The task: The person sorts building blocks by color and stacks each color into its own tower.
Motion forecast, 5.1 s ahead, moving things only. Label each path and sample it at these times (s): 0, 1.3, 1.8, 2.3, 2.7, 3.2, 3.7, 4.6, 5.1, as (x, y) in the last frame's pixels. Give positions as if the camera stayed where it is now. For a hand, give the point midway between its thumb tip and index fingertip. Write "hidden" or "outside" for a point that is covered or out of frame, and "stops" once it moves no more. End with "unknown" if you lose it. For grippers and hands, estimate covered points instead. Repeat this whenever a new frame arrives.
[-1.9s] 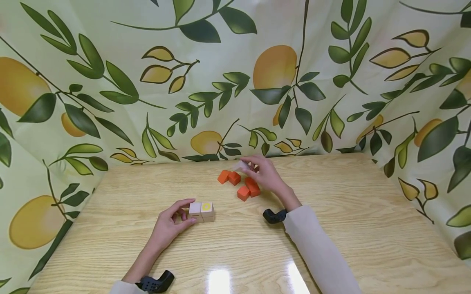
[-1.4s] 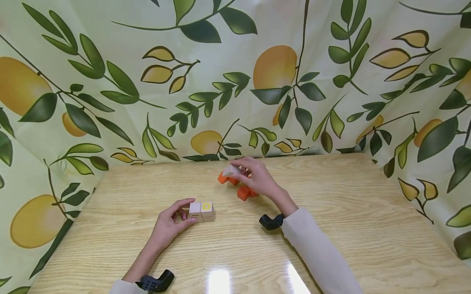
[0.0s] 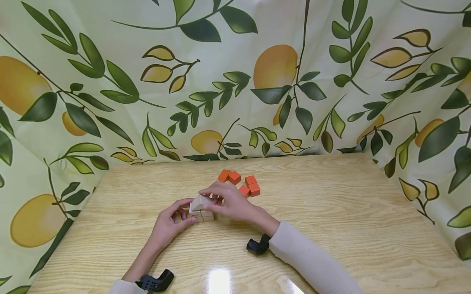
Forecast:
right hand: (203, 204) (201, 205) (204, 204) (210, 210) (211, 212) (210, 209) (210, 209) stops

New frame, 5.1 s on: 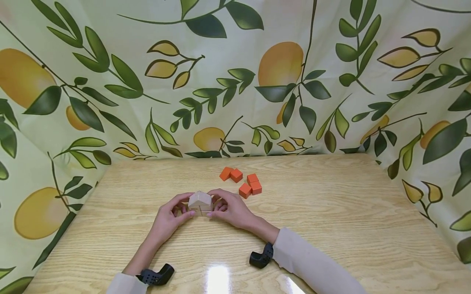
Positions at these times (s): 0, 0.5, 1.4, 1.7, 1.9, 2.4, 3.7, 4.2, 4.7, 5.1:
left hand: (195, 205) (194, 205) (191, 202) (189, 200) (189, 199) (189, 198) (190, 199) (189, 199) (182, 196) (196, 197)
right hand: (208, 207) (207, 207) (204, 205) (204, 200) (204, 200) (204, 200) (204, 199) (204, 199) (210, 195) (232, 193)

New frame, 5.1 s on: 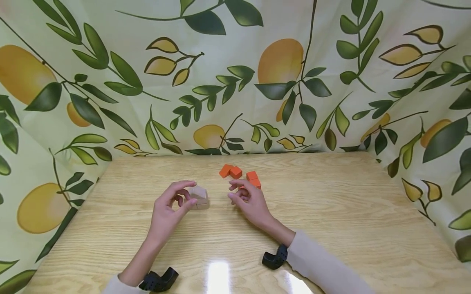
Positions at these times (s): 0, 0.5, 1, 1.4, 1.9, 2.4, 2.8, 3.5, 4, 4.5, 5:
orange cube: (244, 187) (244, 187) (244, 187) (244, 187) (244, 187) (244, 187) (245, 188) (243, 190) (243, 193) (240, 197) (237, 198)
left hand: (195, 194) (231, 204) (244, 201) (239, 198) (238, 194) (240, 192) (240, 192) (239, 192) (241, 194) (238, 198) (235, 199)
right hand: (231, 190) (251, 193) (254, 193) (256, 192) (257, 191) (255, 191) (253, 190) (251, 191) (248, 195) (245, 199) (242, 200)

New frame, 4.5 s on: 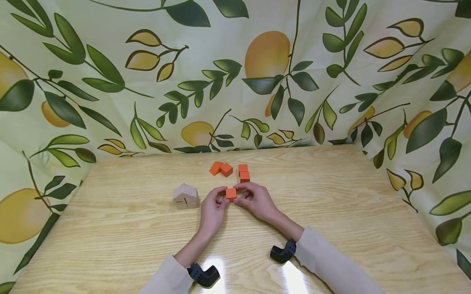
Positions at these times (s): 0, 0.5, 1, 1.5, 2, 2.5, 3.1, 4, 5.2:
orange cube: (244, 177) (244, 177) (244, 177) (244, 177) (244, 177) (245, 177) (245, 178) (244, 183) (240, 192)
right hand: (236, 196) (234, 197) (232, 196) (243, 183) (249, 178) (248, 177) (248, 179) (247, 183) (244, 194)

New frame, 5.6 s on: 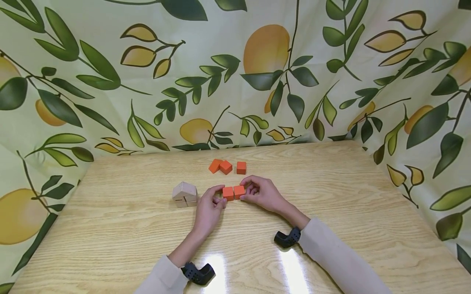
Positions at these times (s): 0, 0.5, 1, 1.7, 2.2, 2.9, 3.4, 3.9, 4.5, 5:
orange cube: (241, 167) (241, 167) (241, 167) (241, 167) (241, 167) (241, 168) (242, 168) (242, 168) (239, 174) (236, 179)
right hand: (243, 194) (242, 194) (242, 194) (247, 180) (249, 168) (246, 167) (246, 168) (247, 168) (245, 175) (243, 181)

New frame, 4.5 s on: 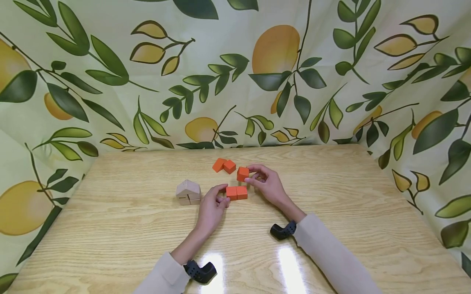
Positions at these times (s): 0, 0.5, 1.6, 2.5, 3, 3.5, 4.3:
orange cube: (243, 174) (240, 179) (232, 187) stops
right hand: (249, 175) (246, 181) (237, 188) stops

